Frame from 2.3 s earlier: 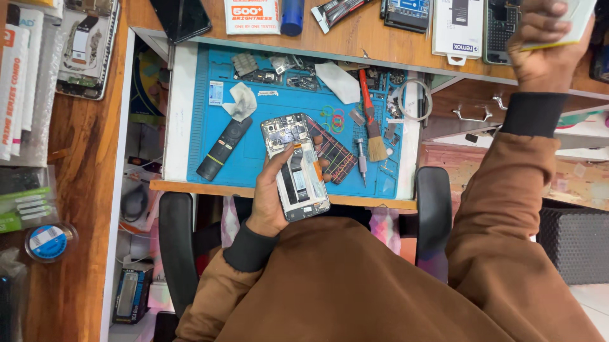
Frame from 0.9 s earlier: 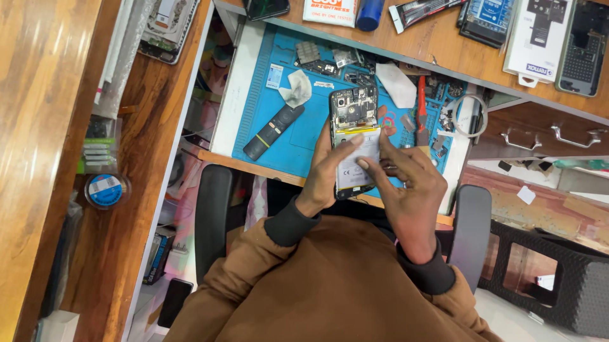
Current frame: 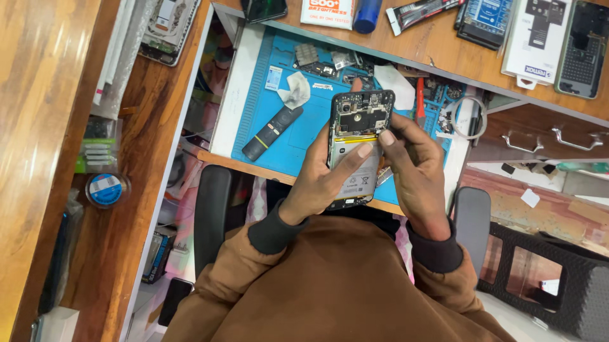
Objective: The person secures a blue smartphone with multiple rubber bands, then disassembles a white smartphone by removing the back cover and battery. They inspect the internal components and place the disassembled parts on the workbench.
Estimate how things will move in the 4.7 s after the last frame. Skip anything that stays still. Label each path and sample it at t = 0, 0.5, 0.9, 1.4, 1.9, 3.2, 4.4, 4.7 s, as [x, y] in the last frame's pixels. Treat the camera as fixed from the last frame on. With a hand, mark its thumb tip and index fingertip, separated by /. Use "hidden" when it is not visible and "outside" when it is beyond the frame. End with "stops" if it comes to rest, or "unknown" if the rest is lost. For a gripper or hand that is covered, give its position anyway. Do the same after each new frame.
smartphone with open back: [358, 148] [359, 145] [360, 145] [332, 132] [339, 174] [338, 179] [328, 178] [326, 177]
silver battery with yellow edges: [354, 167] [355, 164] [355, 163] [339, 155] [354, 196] hidden [337, 196] [335, 195]
left hand: [367, 149]/[368, 105] [369, 147]/[371, 105] [368, 143]/[368, 108] [271, 115]/[320, 52] [292, 169]/[343, 150] [332, 179]/[352, 166] [307, 159]/[387, 105] [307, 159]/[386, 103]
right hand: [386, 136]/[379, 115] [384, 129]/[377, 114] [382, 128]/[376, 108] [364, 175]/[351, 169] [381, 205]/[363, 201] [370, 216]/[367, 201] [339, 205]/[347, 146] [338, 201]/[344, 147]

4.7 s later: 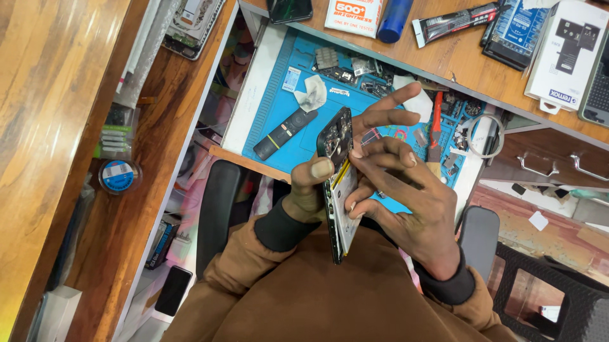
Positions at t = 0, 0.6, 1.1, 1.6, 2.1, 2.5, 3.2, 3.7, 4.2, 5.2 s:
smartphone with open back: [338, 184] [342, 186] [350, 184] [349, 177] [345, 171] [340, 165] [336, 166] [335, 171] stops
silver battery with yellow edges: [345, 203] [351, 208] [360, 208] hidden hidden hidden hidden hidden hidden hidden
left hand: [323, 167]/[406, 118] [334, 170]/[410, 114] [341, 165]/[416, 99] [326, 154]/[340, 158] [356, 149]/[354, 154] [361, 139]/[345, 144] [362, 138]/[348, 136] [361, 139]/[352, 142] stops
right hand: [347, 208]/[359, 156] [370, 204]/[363, 156] [371, 200]/[363, 152] [384, 197]/[386, 177] [372, 190]/[368, 180] [368, 180]/[366, 175] [366, 173]/[363, 168] [367, 175]/[363, 170] stops

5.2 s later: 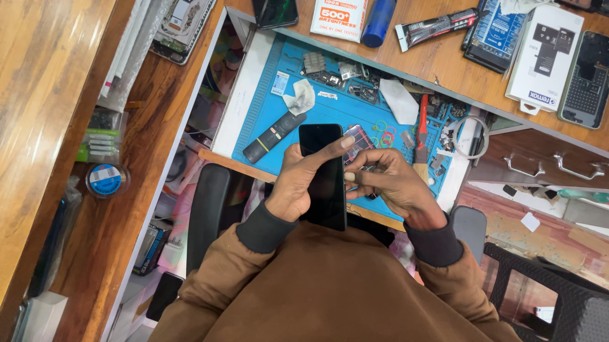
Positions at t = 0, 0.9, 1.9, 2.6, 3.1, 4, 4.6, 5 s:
smartphone with open back: [324, 177] [327, 159] [360, 140] [359, 142] [400, 146] [584, 84] stops
left hand: [344, 143]/[338, 146] [345, 120]/[335, 126] [333, 123]/[344, 127] [335, 127]/[342, 119] [380, 149]/[380, 137] [373, 156]/[377, 155] [365, 153]/[370, 151] [362, 152]/[367, 149]
right hand: [352, 175]/[348, 173] [349, 181]/[347, 158] [374, 166]/[381, 143] [372, 163]/[371, 143] [368, 176]/[403, 130] [556, 103]/[590, 108] [557, 97]/outside [555, 90]/[604, 99]

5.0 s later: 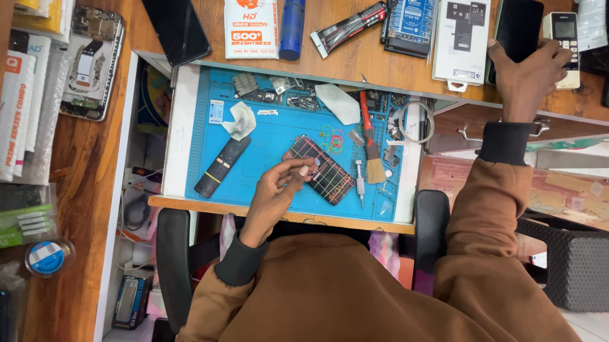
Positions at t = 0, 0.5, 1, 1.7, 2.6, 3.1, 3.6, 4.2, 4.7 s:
smartphone with open back: [516, 36] [518, 33] [532, 37] stops
dark red plaid phone: [321, 170] [321, 170] [321, 170] [305, 166] [450, 155] [443, 148] [469, 208] [454, 134] [447, 139]
wooden drawer with metal handle: [473, 134] [473, 134] [473, 134] [473, 134] [473, 134] [486, 138] [487, 153] stops
left hand: [306, 169]/[313, 162] [299, 172]/[305, 166] [287, 171]/[286, 159] [261, 164]/[266, 154] [252, 94]/[239, 53] [246, 55]/[252, 39] [243, 62]/[249, 45] [252, 65]/[247, 51] [255, 86]/[253, 61]
right hand: [491, 52]/[539, 50] [498, 47]/[544, 35] [503, 64]/[554, 44] [311, 201]/[316, 130] [451, 177]/[459, 141] [439, 170]/[452, 137] [467, 232]/[464, 197] [436, 135]/[468, 125] [442, 144]/[465, 132]

